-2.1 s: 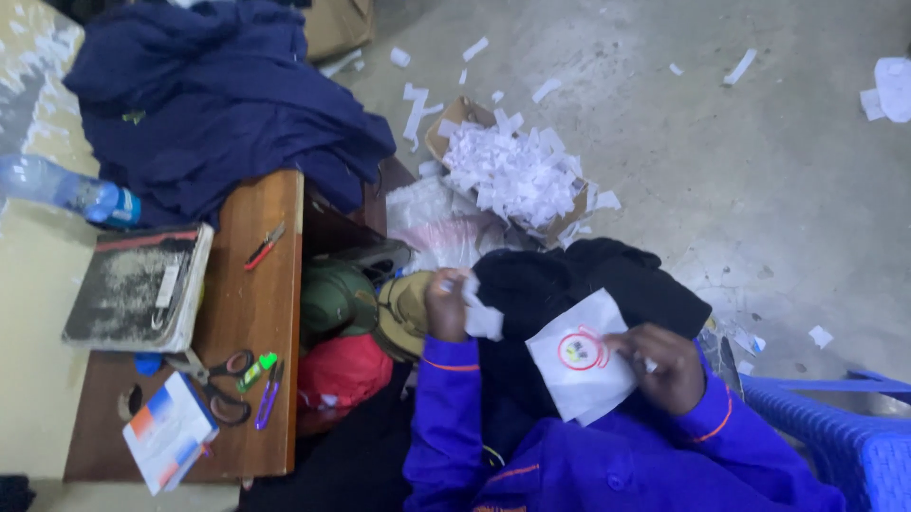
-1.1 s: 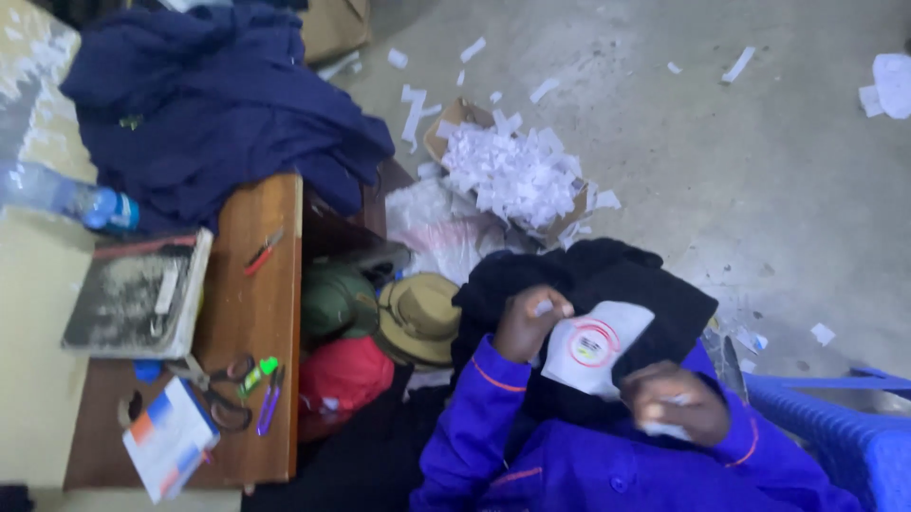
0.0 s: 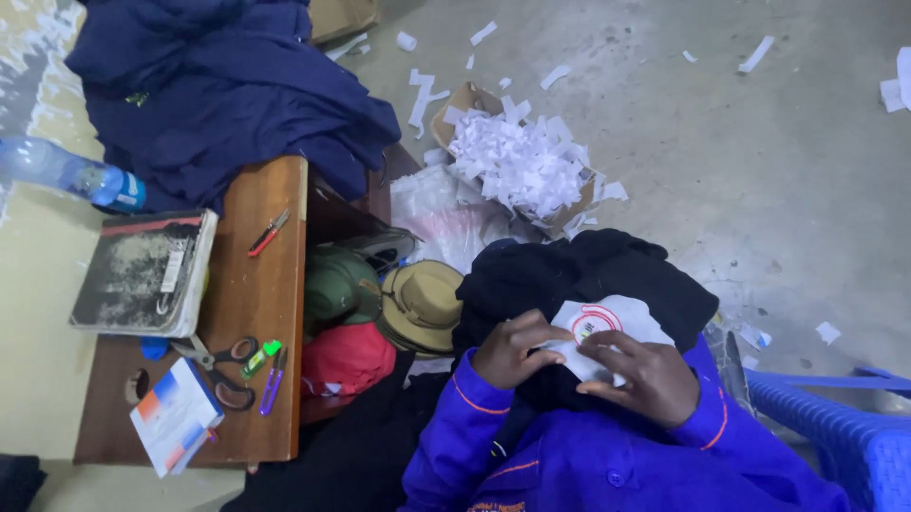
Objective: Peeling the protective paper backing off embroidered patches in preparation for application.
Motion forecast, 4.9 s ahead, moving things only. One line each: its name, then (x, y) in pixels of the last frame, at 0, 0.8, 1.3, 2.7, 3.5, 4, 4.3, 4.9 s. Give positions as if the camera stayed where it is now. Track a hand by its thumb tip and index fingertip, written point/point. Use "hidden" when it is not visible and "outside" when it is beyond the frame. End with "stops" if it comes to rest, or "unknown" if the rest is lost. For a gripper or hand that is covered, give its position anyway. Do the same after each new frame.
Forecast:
white backing paper: (605, 334) (576, 349) (585, 350) (547, 364) (552, 362) (556, 361) (559, 360) (568, 342)
left hand: (563, 356)/(569, 333) (545, 312)/(546, 315) (561, 323)/(557, 328) (485, 319)/(494, 305) (537, 328)/(531, 325) (466, 301)/(471, 292) (477, 351)/(488, 356) (562, 383)/(549, 384)
right hand: (579, 388)/(581, 350) (613, 401)/(594, 387) (608, 367)/(572, 342) (563, 354)/(574, 338) (563, 350)/(579, 350) (573, 341)/(581, 332) (567, 317)/(572, 312) (583, 285)/(584, 296)

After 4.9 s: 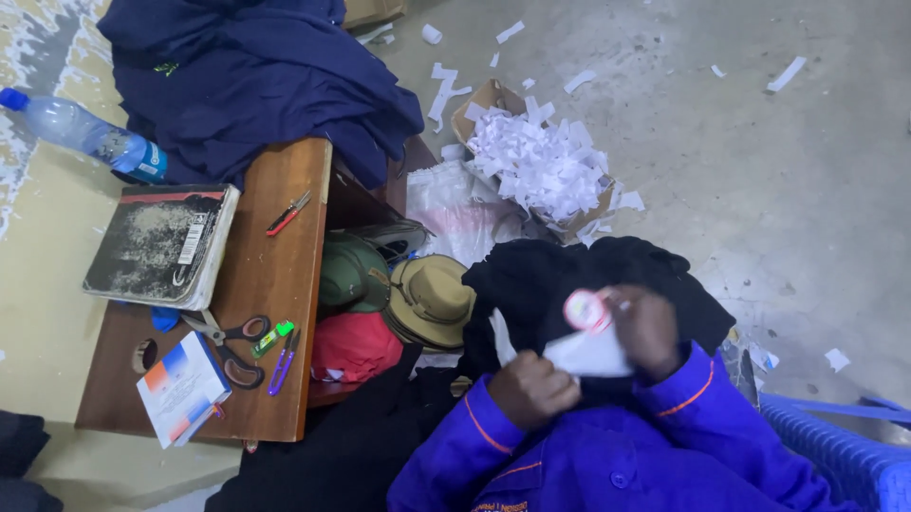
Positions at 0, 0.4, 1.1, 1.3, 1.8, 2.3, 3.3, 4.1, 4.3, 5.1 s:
white backing paper: (587, 348) (578, 354) (575, 366) (600, 336) (603, 337) (601, 337) (713, 305) (630, 350) (598, 339) (597, 342)
left hand: (580, 390)/(565, 390) (537, 335)/(537, 323) (559, 369)/(551, 370) (581, 362)/(586, 353) (596, 350)/(600, 348) (611, 346)/(602, 350) (613, 360)/(600, 365) (611, 320)/(620, 322) (614, 303)/(616, 313) (595, 355)/(534, 271)
right hand: (604, 291)/(603, 303) (596, 308)/(611, 329) (598, 310)/(621, 334) (618, 309)/(625, 335) (618, 322)/(612, 295) (609, 318)/(612, 329) (736, 266)/(729, 268) (649, 297)/(639, 320) (606, 306)/(588, 311) (606, 323)/(562, 303)

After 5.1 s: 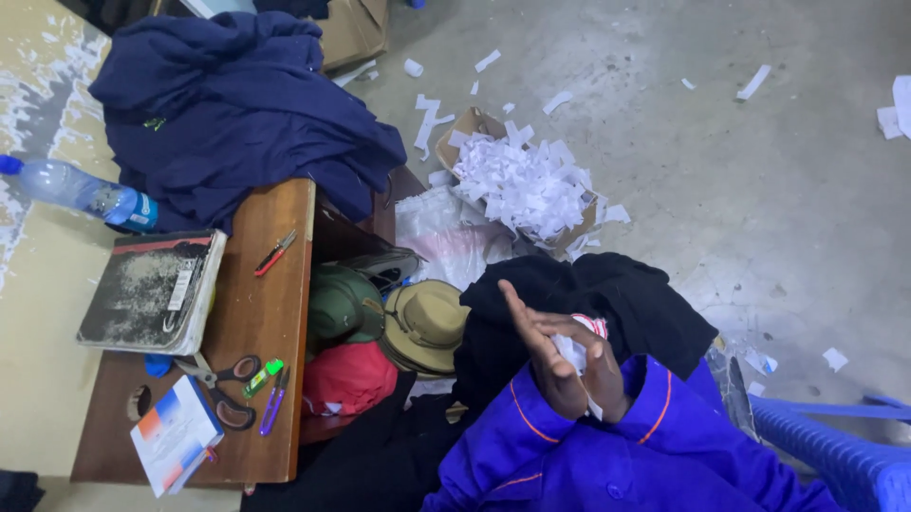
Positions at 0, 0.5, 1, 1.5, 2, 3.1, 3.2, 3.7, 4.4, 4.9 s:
black garment with round embroidered badge: (576, 310) (576, 310) (576, 310) (576, 310) (579, 313) (527, 354) (475, 403) (315, 506) (332, 470) (332, 470)
white backing paper: (572, 356) (601, 357) (548, 350) (567, 324) (506, 227) hidden hidden hidden hidden hidden
black garment with round embroidered badge: hidden hidden hidden hidden hidden (599, 310) (599, 310) (599, 310) (534, 336) (558, 325)
left hand: (565, 369)/(508, 290) (567, 355)/(576, 299) (505, 309)/(530, 276) (547, 311)/(578, 305) (491, 199)/(498, 211) (526, 415)/(507, 347) (433, 464)/(407, 397) outside (331, 412)/(329, 408) (577, 329)/(573, 344)
right hand: (581, 337)/(541, 319) (588, 333)/(594, 336) (548, 352)/(533, 315) (546, 313)/(589, 246) (561, 277)/(556, 277) (555, 372)/(532, 343) (550, 373)/(526, 323) (552, 340)/(533, 317) (602, 331)/(606, 289) (585, 393)/(575, 343)

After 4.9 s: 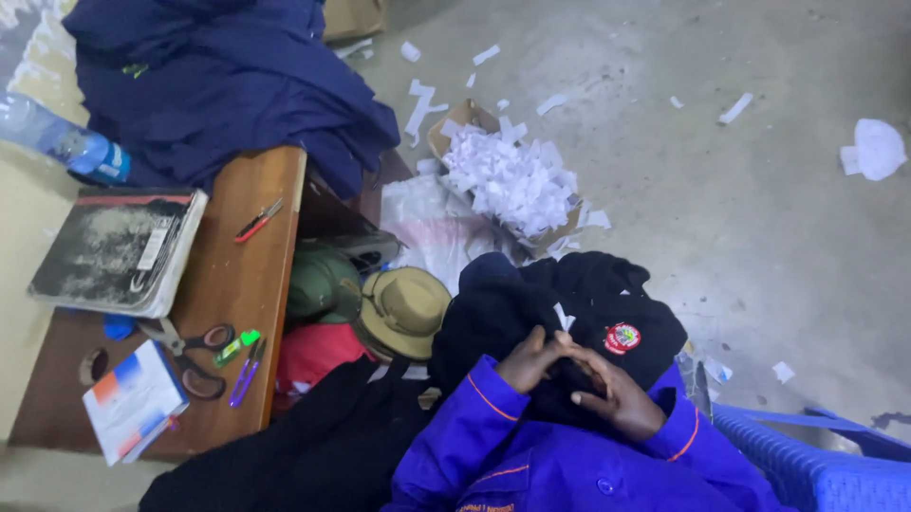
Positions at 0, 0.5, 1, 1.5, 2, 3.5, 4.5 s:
black garment with round embroidered badge: (562, 324) (555, 337) (584, 355) (562, 325) (559, 319) (587, 322) (565, 323)
white backing paper: (564, 317) (567, 396) (596, 358) (609, 340) (585, 364) (591, 384) (587, 367)
left hand: (566, 332)/(558, 346) (529, 393)/(552, 368) (540, 329)/(544, 331) (515, 360)/(507, 363) (543, 342)/(551, 331) (577, 371)/(576, 364) (546, 342)/(538, 318)
right hand: (570, 395)/(563, 345) (568, 365)/(550, 357) (603, 342)/(612, 346) (635, 309)/(623, 297) (595, 347)/(601, 330) (586, 322)/(578, 335) (616, 306)/(606, 311)

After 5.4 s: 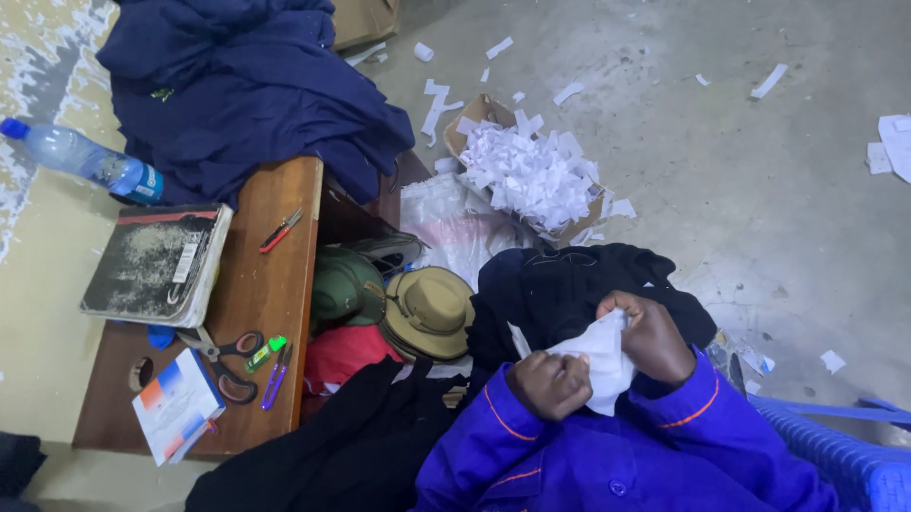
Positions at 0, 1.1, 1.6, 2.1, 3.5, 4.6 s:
white backing paper: (598, 361) (600, 342) (615, 344) (609, 344) (595, 360) (585, 346)
left hand: (585, 356)/(584, 368) (507, 323)/(499, 327) (589, 348)/(580, 339) (595, 348)/(575, 342) (589, 346)/(576, 333) (571, 319)/(559, 318)
right hand: (590, 333)/(599, 321) (617, 316)/(624, 311) (606, 313)/(612, 310) (617, 306)/(614, 307) (587, 308)/(587, 314) (589, 302)/(584, 307)

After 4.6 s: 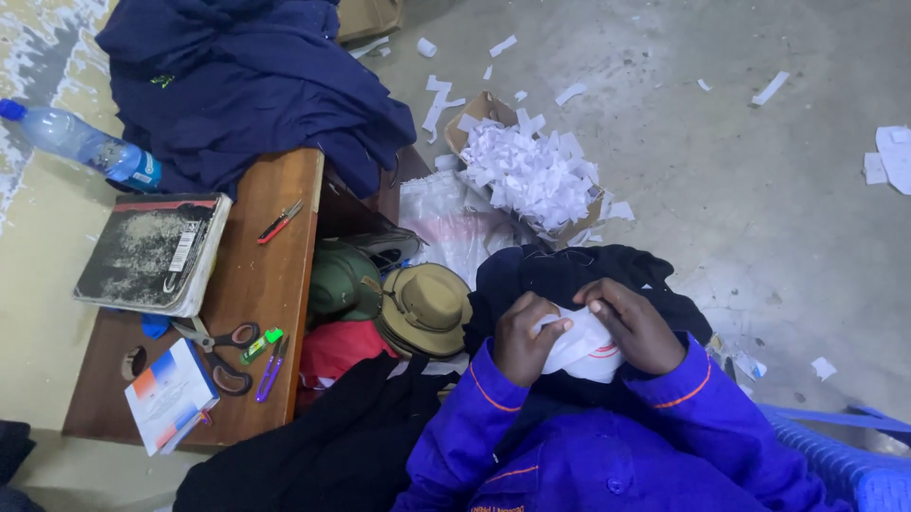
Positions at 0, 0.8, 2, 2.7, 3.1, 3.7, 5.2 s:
white backing paper: (584, 346) (572, 347) (581, 344) (579, 344) (572, 345) (574, 328) (581, 321)
left hand: (571, 319)/(558, 318) (581, 351)/(574, 344) (568, 320)/(557, 328) (570, 332)/(563, 326) (570, 325)/(561, 323) (567, 337)/(562, 326) (577, 341)/(580, 346)
right hand: (589, 302)/(583, 307) (573, 330)/(564, 303) (566, 302)/(565, 299) (576, 320)/(574, 300) (569, 320)/(568, 307) (585, 290)/(585, 278) (594, 272)/(587, 272)

